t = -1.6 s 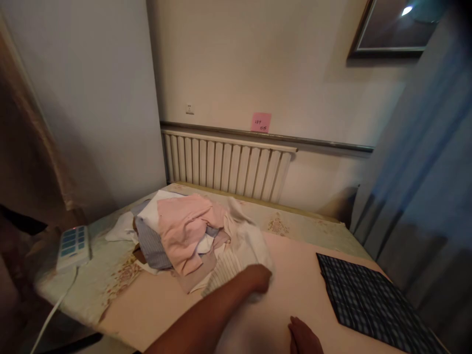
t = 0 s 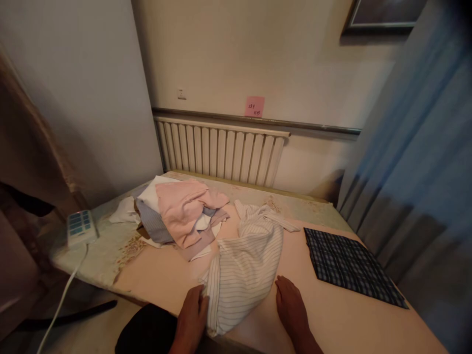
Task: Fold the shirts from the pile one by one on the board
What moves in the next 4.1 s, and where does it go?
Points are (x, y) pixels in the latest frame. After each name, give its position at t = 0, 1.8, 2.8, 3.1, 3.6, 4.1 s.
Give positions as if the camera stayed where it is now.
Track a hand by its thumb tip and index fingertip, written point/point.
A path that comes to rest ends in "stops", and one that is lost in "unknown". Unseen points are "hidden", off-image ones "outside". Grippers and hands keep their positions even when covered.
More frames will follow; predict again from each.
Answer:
white striped shirt: (248, 264) (252, 268) (276, 271) (268, 233) (251, 244) (249, 244)
left hand: (205, 295)/(205, 287) (199, 285)/(202, 273) (245, 228)/(253, 224) (258, 189)/(255, 181) (219, 256)/(217, 246) (199, 266)/(205, 255)

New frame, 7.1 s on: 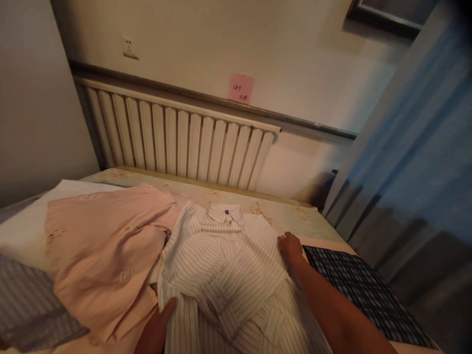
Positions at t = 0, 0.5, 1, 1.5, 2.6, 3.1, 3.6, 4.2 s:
white striped shirt: (232, 295) (234, 291) (249, 292) (246, 295) outside outside outside outside
left hand: (179, 306)/(178, 299) (178, 295)/(180, 294) (188, 304)/(190, 295) (185, 306)/(188, 295) outside outside outside outside
right hand: (281, 238)/(284, 238) (284, 230)/(286, 231) (303, 234)/(303, 232) (243, 249)/(238, 242) unknown

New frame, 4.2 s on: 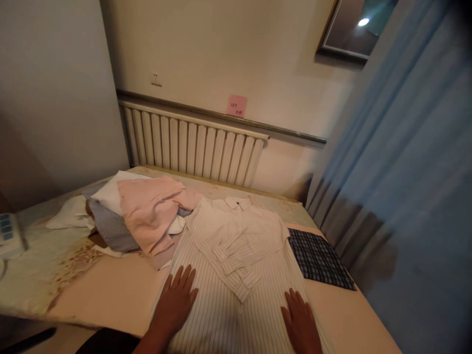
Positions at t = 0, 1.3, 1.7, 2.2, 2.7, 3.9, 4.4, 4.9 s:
white striped shirt: (238, 273) (235, 267) (234, 267) (235, 270) (235, 269) hidden (218, 269) (218, 272)
left hand: (194, 288)/(195, 271) (196, 277)/(197, 262) stops
right hand: (285, 309)/(285, 295) (243, 259)/(234, 255) (240, 273)/(234, 265) (302, 278)/(301, 272) (302, 294)/(303, 299) unknown

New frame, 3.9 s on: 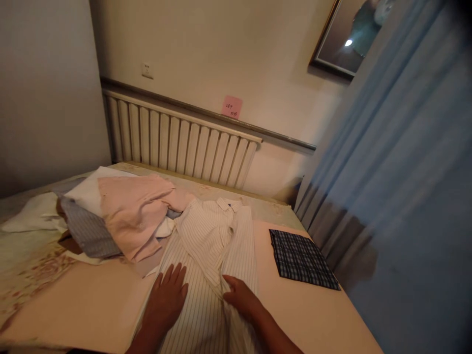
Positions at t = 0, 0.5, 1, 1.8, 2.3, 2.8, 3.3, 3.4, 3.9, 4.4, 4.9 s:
white striped shirt: hidden (209, 275) (210, 278) (214, 284) (215, 284) (217, 287) (214, 290) (212, 283) stops
left hand: (184, 285)/(186, 269) (183, 285)/(185, 269) (182, 285)/(185, 270) (183, 284)/(186, 270) (183, 285)/(186, 271) (183, 284)/(186, 271) (183, 285)/(186, 271) (182, 285)/(186, 271) (181, 285)/(185, 271) (177, 287)/(180, 273) (143, 318)/(145, 304)

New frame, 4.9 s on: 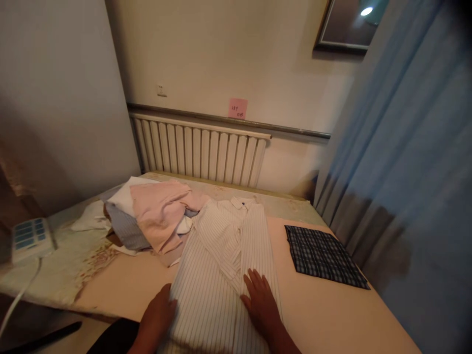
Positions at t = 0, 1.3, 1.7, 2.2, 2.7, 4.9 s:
white striped shirt: (223, 268) (243, 265) (241, 269) (241, 276) (241, 278) hidden
left hand: (170, 299)/(171, 288) (250, 331)/(252, 309) (214, 296)/(215, 291) (213, 325)/(218, 327) (208, 329)/(206, 338) (206, 257)/(212, 260)
right hand: (246, 295)/(244, 277) (253, 295)/(247, 273) (251, 295)/(244, 273) (254, 297)/(248, 277) (250, 321)/(239, 316) unknown

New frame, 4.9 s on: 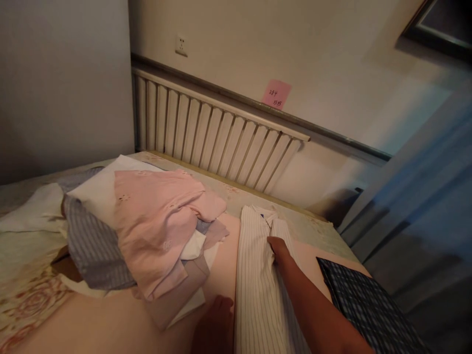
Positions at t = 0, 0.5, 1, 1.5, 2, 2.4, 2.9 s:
white striped shirt: hidden hidden (266, 294) (265, 344) stops
left hand: (227, 310)/(235, 315) (227, 309)/(235, 313) (227, 311)/(234, 310) (227, 312)/(234, 310) (230, 311)/(234, 309) (239, 325)/(239, 320) (235, 337)/(239, 317)

